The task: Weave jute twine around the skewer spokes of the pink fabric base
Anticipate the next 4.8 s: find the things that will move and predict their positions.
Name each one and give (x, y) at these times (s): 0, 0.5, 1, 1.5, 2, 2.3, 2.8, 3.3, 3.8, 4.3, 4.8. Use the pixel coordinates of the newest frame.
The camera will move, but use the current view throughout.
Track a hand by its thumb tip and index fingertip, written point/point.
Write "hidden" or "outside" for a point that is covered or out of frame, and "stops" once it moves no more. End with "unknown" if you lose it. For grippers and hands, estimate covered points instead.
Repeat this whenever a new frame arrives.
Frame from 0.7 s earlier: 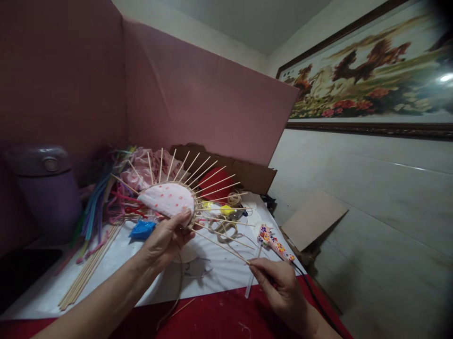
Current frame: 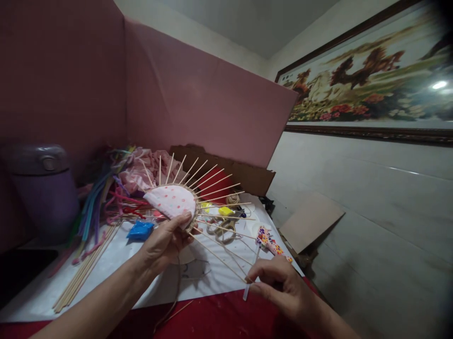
pink dotted fabric base with skewer spokes: (172, 202) (178, 201) (177, 204) (177, 200) (170, 200) (165, 200) (165, 205) (160, 202) (164, 205) (176, 211) (174, 213)
jute twine strand: (231, 257) (236, 249) (204, 256) (194, 262) (235, 252) (238, 257) (180, 277) (184, 246) (191, 248) (199, 242) (207, 237)
left hand: (192, 216)/(192, 217) (191, 216)/(192, 218) (195, 217)/(198, 216) (194, 216)/(196, 217) (192, 215)/(194, 216) (191, 215)/(191, 214) (191, 215)/(194, 221) (188, 212)/(188, 213) (188, 213)/(192, 218) (194, 215)/(203, 224) (198, 220)/(198, 229)
right hand: (253, 286)/(250, 285) (261, 273)/(259, 283) (207, 306)/(209, 313) (199, 302)/(199, 311) (257, 269)/(257, 280) (265, 284)/(263, 291) (170, 332)/outside (183, 258)/(182, 240) (193, 240)/(194, 254) (196, 243)/(201, 250) (210, 232)/(208, 238)

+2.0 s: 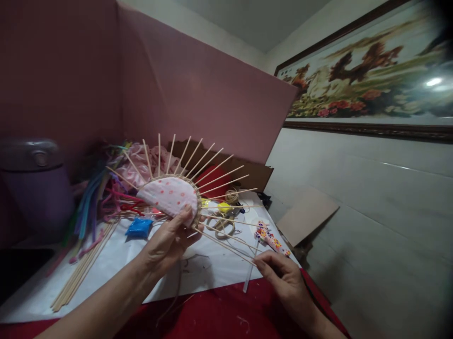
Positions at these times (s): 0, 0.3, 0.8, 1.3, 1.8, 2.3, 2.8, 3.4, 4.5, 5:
pink dotted fabric base with skewer spokes: (170, 196) (164, 196) (165, 202) (159, 199) (164, 202) (175, 207) (174, 209) (176, 207) (174, 198) (172, 200)
jute twine strand: (235, 247) (239, 252) (181, 273) (185, 242) (191, 244) (200, 237) (207, 233) (206, 231) (201, 228) (198, 226)
left hand: (193, 211)/(194, 212) (191, 211)/(191, 210) (191, 211)/(194, 217) (188, 208)/(188, 209) (188, 209)/(192, 214) (194, 211)/(204, 220) (198, 216)/(199, 225) (195, 216)/(196, 220) (196, 215)/(197, 217) (194, 215)/(194, 216)
right hand: (257, 263)/(257, 273) (266, 277)/(263, 284) (172, 325)/(175, 332) (184, 254)/(182, 236) (194, 236)/(195, 250) (197, 239)/(201, 246) (210, 227)/(209, 234) (210, 229)/(208, 239) (244, 202)/(245, 200) (235, 200)/(234, 198)

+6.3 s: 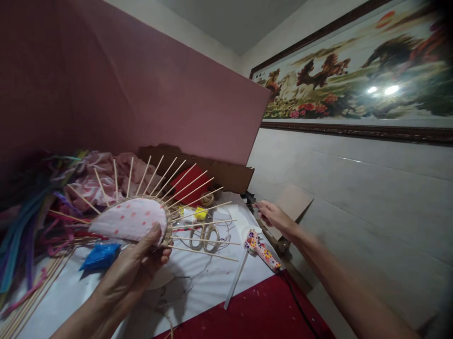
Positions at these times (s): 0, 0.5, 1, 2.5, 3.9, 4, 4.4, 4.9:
pink dotted fabric base with skewer spokes: (131, 219) (131, 218) (124, 217) (141, 221) (152, 225) stops
jute twine strand: (171, 246) (176, 247) (170, 242) (180, 252) (183, 259) stops
dark blue thread snips: (253, 204) (207, 288) (247, 264) (195, 253) (190, 261) (190, 261) (190, 261) (188, 265)
left hand: (163, 230)/(164, 232) (167, 230)/(170, 235) (158, 225)/(159, 234) (169, 232)/(170, 245) (176, 238)/(177, 250) (177, 238)/(176, 251) stops
right hand: (257, 205)/(254, 211) (210, 280)/(198, 312) (248, 257)/(241, 280) (199, 264)/(192, 266) (196, 263)/(191, 274) (196, 263)/(191, 273) (195, 265)/(191, 275) (194, 268)/(183, 273)

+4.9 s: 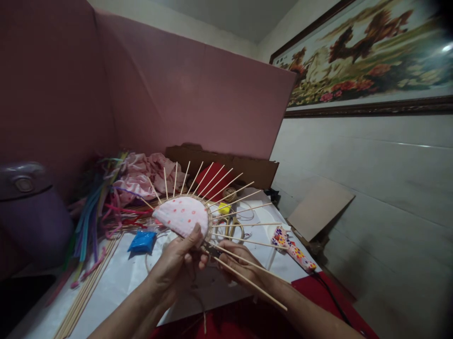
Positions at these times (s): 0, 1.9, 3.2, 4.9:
pink dotted fabric base with skewer spokes: (182, 217) (176, 212) (196, 197) (215, 187)
jute twine strand: (211, 250) (221, 267) stops
dark blue thread snips: (215, 252) (246, 214) stops
floral hot glue gun: (291, 248) (291, 248) (298, 241) hidden
left hand: (202, 226)/(204, 242) (205, 229)/(203, 234) (226, 207)/(226, 215) (237, 193)/(237, 202)
right hand: (220, 257)/(210, 260) (259, 202)/(257, 204) (282, 247)/(282, 233) unknown

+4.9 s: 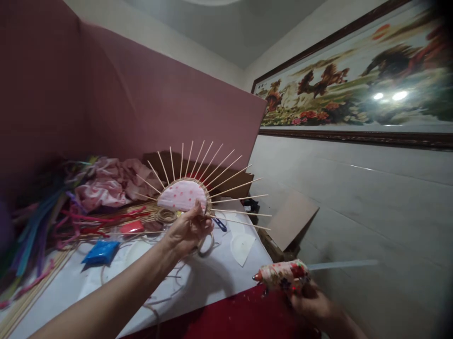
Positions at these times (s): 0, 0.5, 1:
pink dotted fabric base with skewer spokes: (183, 197) (135, 219) (133, 227)
floral hot glue gun: hidden (222, 250) (205, 254)
left hand: (203, 203)/(203, 211) (156, 227)/(152, 236) (152, 234)/(151, 242)

